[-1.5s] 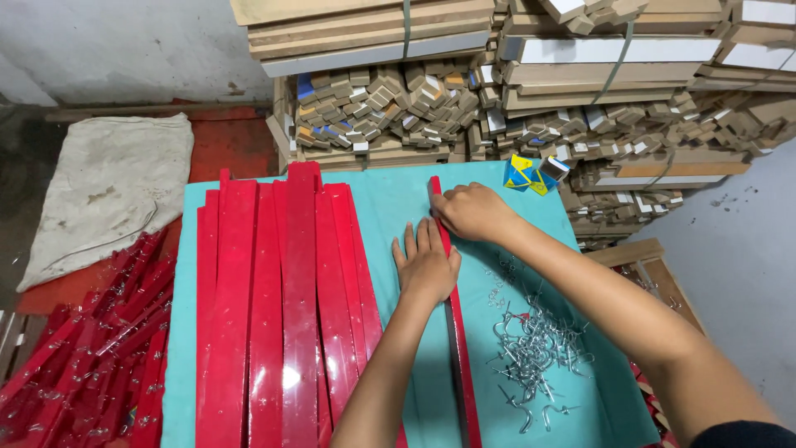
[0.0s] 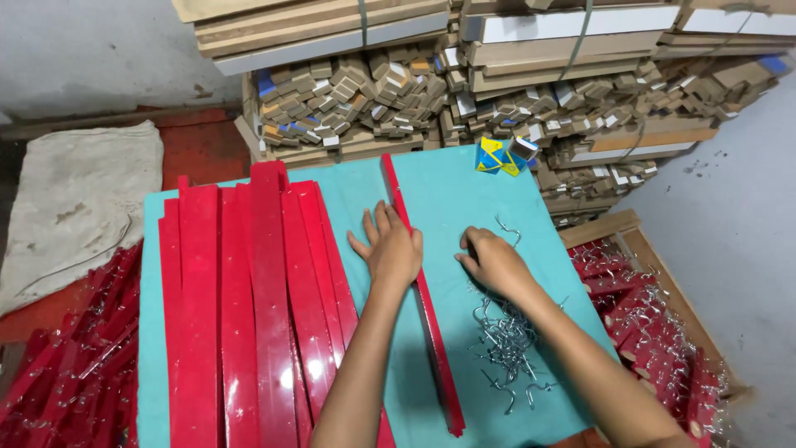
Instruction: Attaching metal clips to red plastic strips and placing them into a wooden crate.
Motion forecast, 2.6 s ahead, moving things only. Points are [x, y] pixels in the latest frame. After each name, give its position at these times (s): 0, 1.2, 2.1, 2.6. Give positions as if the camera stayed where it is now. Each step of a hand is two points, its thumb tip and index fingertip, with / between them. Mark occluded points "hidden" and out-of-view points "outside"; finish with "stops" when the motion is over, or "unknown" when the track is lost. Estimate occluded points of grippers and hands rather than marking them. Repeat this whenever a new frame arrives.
left hand: [414, 234]/[387, 210] [439, 300]/[394, 202] stops
right hand: [461, 258]/[464, 249] [451, 359]/[446, 357] [447, 366]/[448, 365] [448, 362]/[438, 358]

